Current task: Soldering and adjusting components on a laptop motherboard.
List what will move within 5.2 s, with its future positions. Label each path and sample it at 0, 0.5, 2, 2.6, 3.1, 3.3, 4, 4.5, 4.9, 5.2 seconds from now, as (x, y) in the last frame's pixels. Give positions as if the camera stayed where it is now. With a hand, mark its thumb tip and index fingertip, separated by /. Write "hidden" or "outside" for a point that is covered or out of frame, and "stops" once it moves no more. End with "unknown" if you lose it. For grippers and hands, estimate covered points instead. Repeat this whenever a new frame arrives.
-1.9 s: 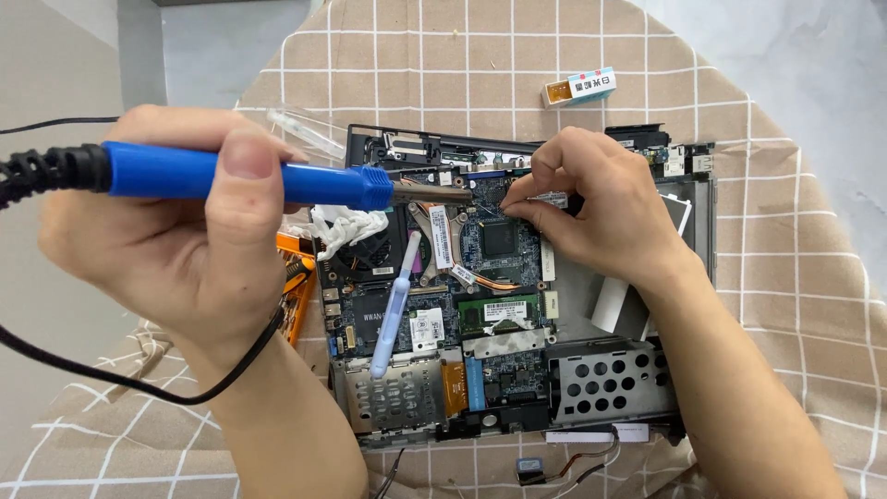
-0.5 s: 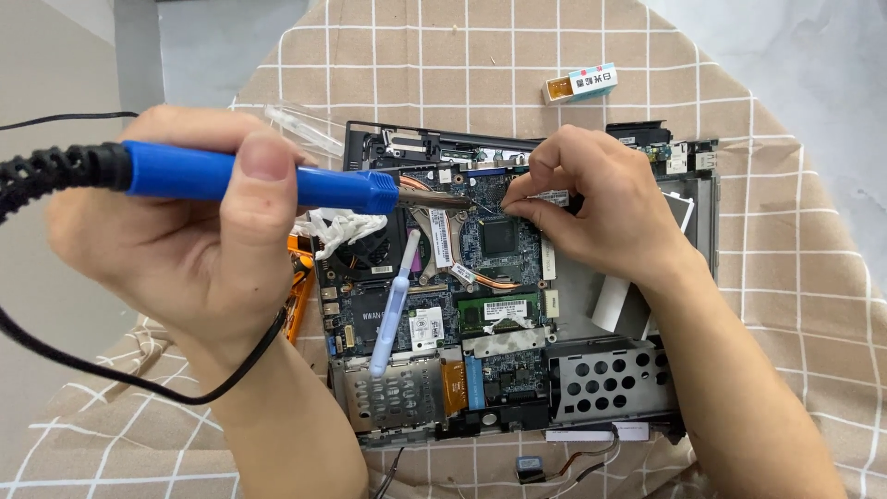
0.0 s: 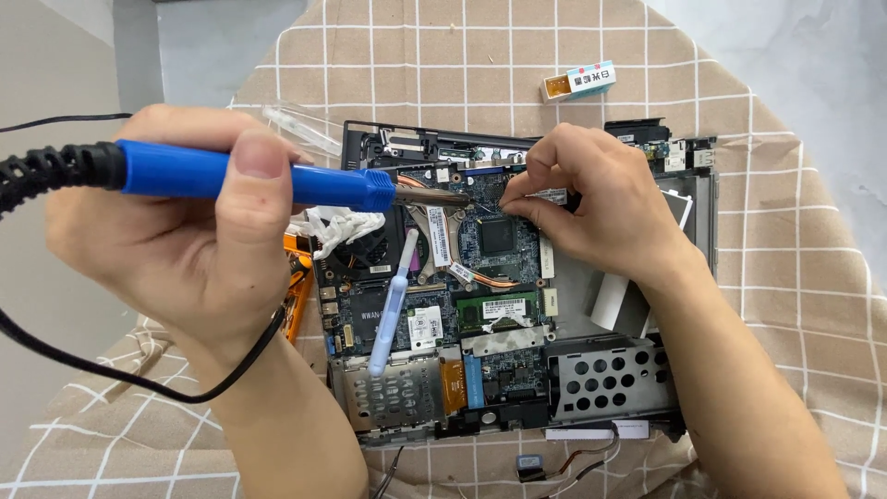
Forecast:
blue-handled soldering iron: (299, 184) (296, 188) (296, 188) (308, 185) (290, 151) (290, 159) (313, 163) (309, 164) (306, 164) (301, 164)
left hand: (265, 143)/(275, 149) (266, 148)/(270, 151) (256, 152)/(268, 149) (268, 142)/(281, 156) (225, 101)/(247, 111) (229, 105)/(248, 112) (264, 117)/(276, 117) (254, 119)/(270, 116) (253, 116)/(269, 117) (244, 115)/(259, 121)

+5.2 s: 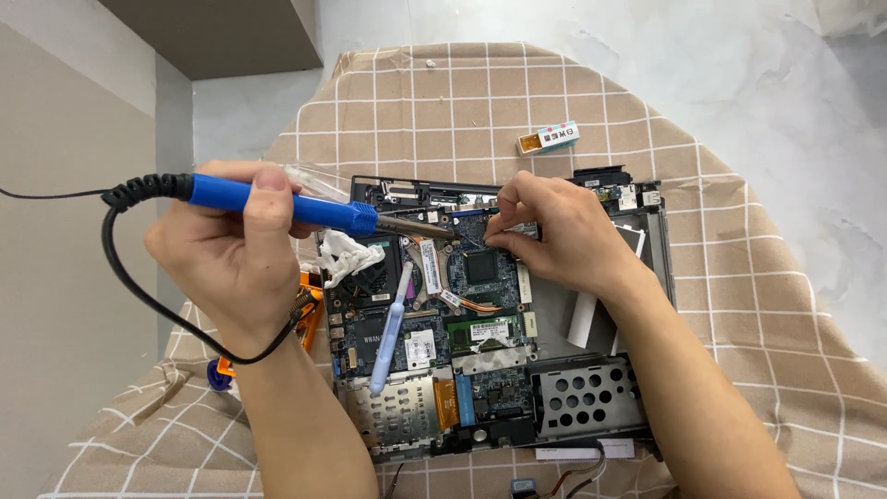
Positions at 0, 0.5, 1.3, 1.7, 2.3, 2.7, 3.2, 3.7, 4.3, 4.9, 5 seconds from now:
blue-handled soldering iron: (312, 209) (309, 214) (314, 216) (319, 216) (320, 216) (319, 216) (323, 216) (323, 216) (322, 220) (320, 226) (320, 228)
left hand: (273, 177)/(283, 180) (270, 183)/(281, 186) (280, 186)/(287, 187) (279, 185)/(294, 191) (283, 182)/(293, 189) (283, 181)/(295, 190) (289, 181)/(300, 190) (290, 182)/(301, 186) (289, 189)/(300, 190) (287, 198)/(300, 199) (291, 196)/(302, 203)

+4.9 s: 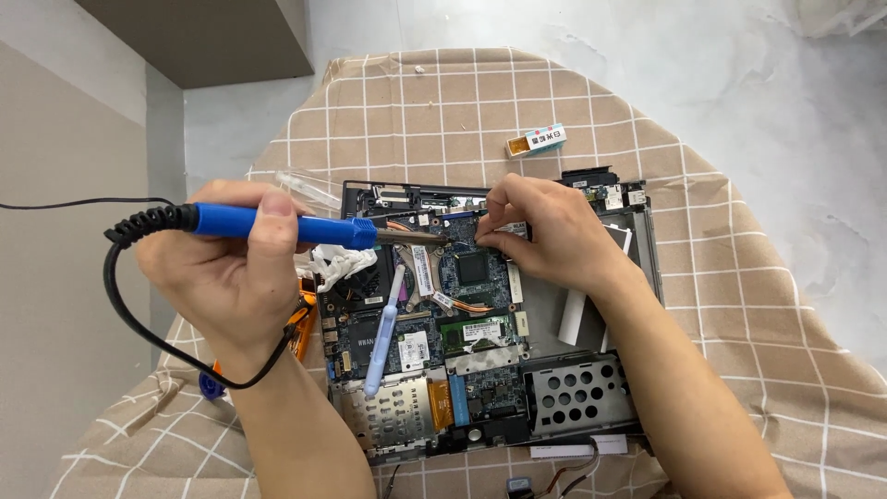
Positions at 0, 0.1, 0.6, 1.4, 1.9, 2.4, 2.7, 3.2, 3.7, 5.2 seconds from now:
blue-handled soldering iron: (312, 230) (312, 232) (315, 233) (462, 192) (494, 176) (495, 179) (496, 179) (493, 180) (484, 186) (354, 296)
left hand: (279, 203)/(292, 203) (282, 201)/(293, 208) (281, 201)/(296, 210) (455, 150)/(446, 160) (491, 151)/(473, 166) (492, 149)/(474, 169) (490, 152)/(476, 166) (490, 157)/(476, 172) (487, 160)/(473, 176) (282, 244)/(265, 223)
right hand: (487, 241)/(497, 216) (487, 239)/(498, 217) (484, 241)/(495, 219) (495, 240)/(495, 218) (495, 239)/(496, 223) (493, 239)/(494, 222) (493, 239)/(494, 222) (493, 238)/(494, 222) (490, 240)/(490, 224) (545, 239)/(599, 216)

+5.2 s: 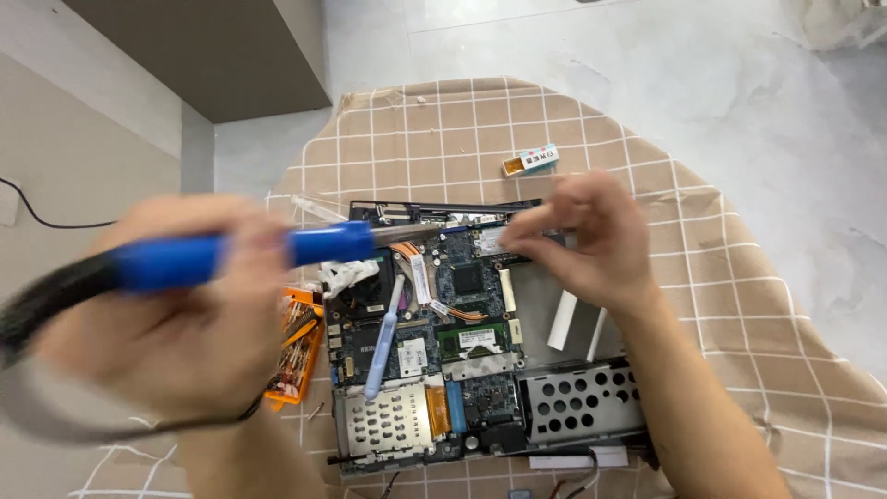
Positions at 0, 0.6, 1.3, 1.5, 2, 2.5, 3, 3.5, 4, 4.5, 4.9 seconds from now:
blue-handled soldering iron: (294, 247) (86, 257) (131, 132) (86, 143) (87, 144) (257, 221) (258, 246) hidden hidden hidden hidden
left hand: (265, 230)/(251, 213) (138, 281)/(68, 248) (124, 165)/(125, 163) (84, 179)/(86, 174) (126, 179)/(116, 206) (249, 242)/(248, 245) (203, 225)/(229, 213) (345, 265)/(360, 235) (400, 244)/(276, 171) (423, 258)/(344, 202) (454, 263)/(445, 247)
right hand: (517, 240)/(559, 215) (534, 232)/(560, 204) (537, 211)/(548, 185) (541, 219)/(553, 192) (549, 212)/(562, 180) (545, 224)/(561, 181) (508, 209)/(515, 177) (490, 245)/(488, 211) (521, 233)/(510, 212) (524, 241)/(508, 227) (534, 233)/(524, 204)

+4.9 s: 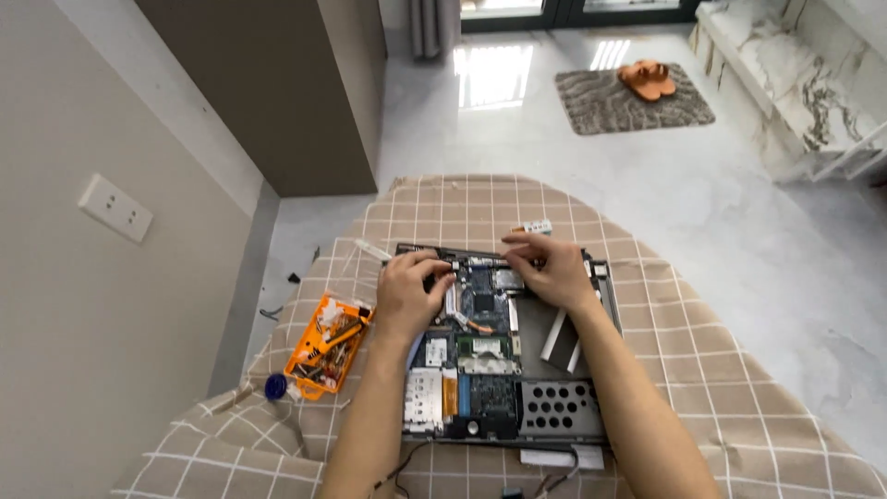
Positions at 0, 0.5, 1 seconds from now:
left hand: (454, 281)/(449, 269) (416, 247)/(429, 239) (401, 294)/(413, 271)
right hand: (510, 260)/(503, 239) (506, 277)/(507, 272) (506, 280)/(509, 270)

